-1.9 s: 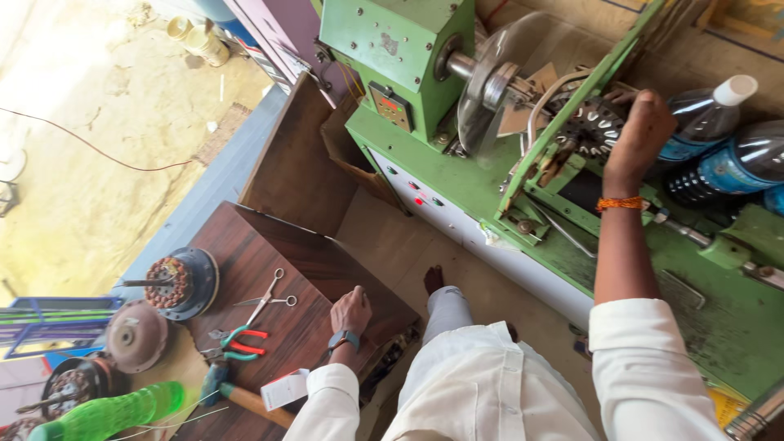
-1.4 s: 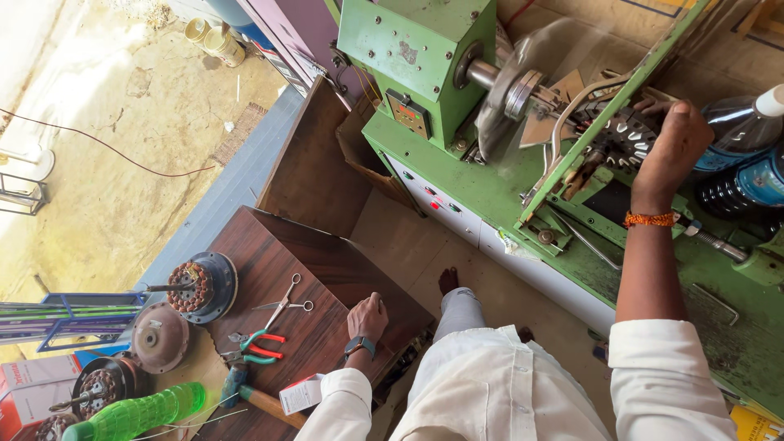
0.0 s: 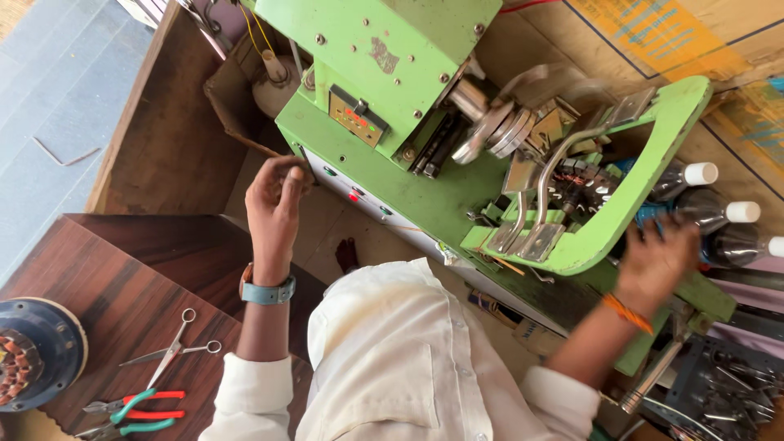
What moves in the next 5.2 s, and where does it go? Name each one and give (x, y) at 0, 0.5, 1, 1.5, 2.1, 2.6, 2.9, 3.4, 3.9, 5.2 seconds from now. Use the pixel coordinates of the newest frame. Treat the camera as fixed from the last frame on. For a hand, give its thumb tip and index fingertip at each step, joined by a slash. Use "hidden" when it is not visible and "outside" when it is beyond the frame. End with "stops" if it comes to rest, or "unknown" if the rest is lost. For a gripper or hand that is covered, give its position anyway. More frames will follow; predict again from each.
slotted metal fan stator: (581, 190) (581, 190) (581, 190) (581, 190) (581, 190) (587, 183) (590, 185) (593, 190) (604, 183) (566, 196)
steel lever handle: (653, 374) (648, 375) (653, 364) (694, 373) (726, 381) (726, 381) (726, 381) (726, 381) hidden (667, 379)
left hand: (298, 169)/(304, 165) (541, 106)/(539, 89) (476, 215)/(479, 202) (489, 266)/(507, 233) (484, 250)/(511, 231) (471, 228)/(474, 202) (508, 186)/(514, 159) (554, 199)/(551, 169) (553, 180)/(545, 179) (535, 192)/(538, 191)
right hand: (695, 230)/(681, 220) (651, 385)/(637, 385) (649, 386)/(623, 376) (725, 404)/(712, 405) (601, 182)/(613, 159) (608, 183)/(601, 164) (613, 180)/(607, 164) (625, 191)/(623, 172) (634, 174)/(618, 160) (693, 390)/(659, 406)

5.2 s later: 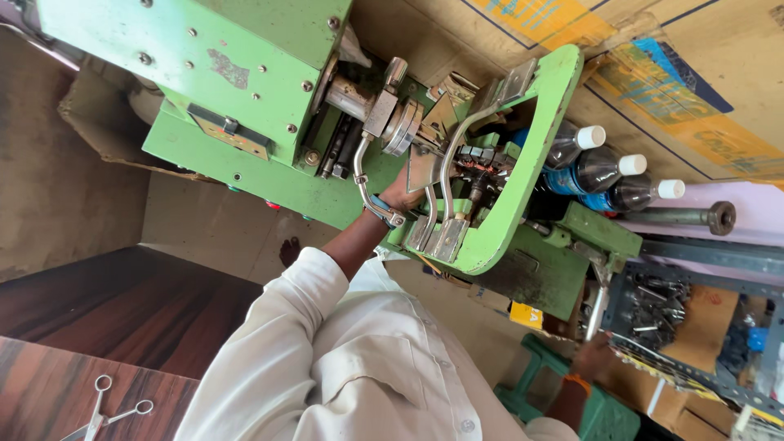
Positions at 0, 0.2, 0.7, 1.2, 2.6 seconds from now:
steel lever handle: (597, 312) (588, 310) (587, 314) (582, 329) (582, 329)
left hand: (453, 168)/(456, 166) (456, 169)/(457, 158) (453, 160)/(450, 136) (430, 164)/(443, 141) (404, 92)/(396, 70)
right hand: (618, 318)/(594, 337) (607, 317)/(592, 324) (582, 210)/(584, 200) (468, 169)/(475, 133) (470, 171)/(476, 139)

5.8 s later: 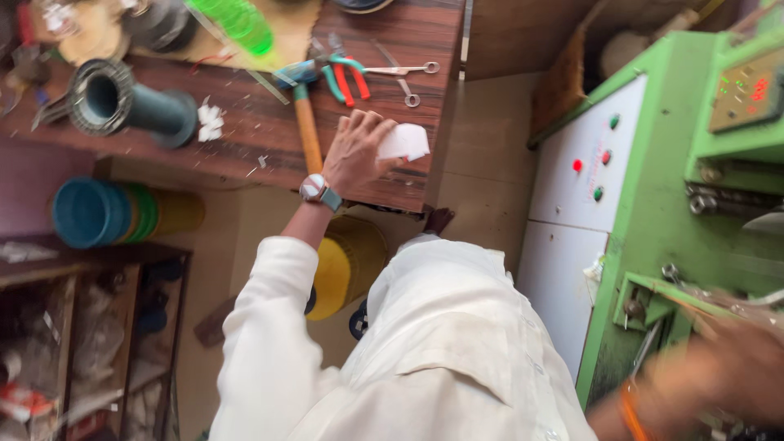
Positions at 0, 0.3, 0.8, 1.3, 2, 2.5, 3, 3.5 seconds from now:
small red and white carton: (402, 143) (444, 164) (421, 143) (393, 145) (359, 110) (337, 123) (330, 121) (330, 121)
small white cardboard piece: hidden hidden hidden hidden (454, 139) (457, 126) (425, 144) (423, 142)
left hand: (401, 164)/(392, 125) (446, 190)/(454, 140) (426, 172)/(434, 117) (406, 166)/(399, 134) (362, 133)/(361, 108) (352, 143)/(338, 104) (419, 166)/(418, 143) (424, 149)/(416, 144)
right hand: (754, 328)/(769, 314) (474, 156)/(478, 158) (438, 138)/(450, 145) (413, 121)/(421, 139) (470, 107)/(456, 123) (455, 121)/(457, 113) (433, 141)/(430, 142) (433, 152)/(427, 139)

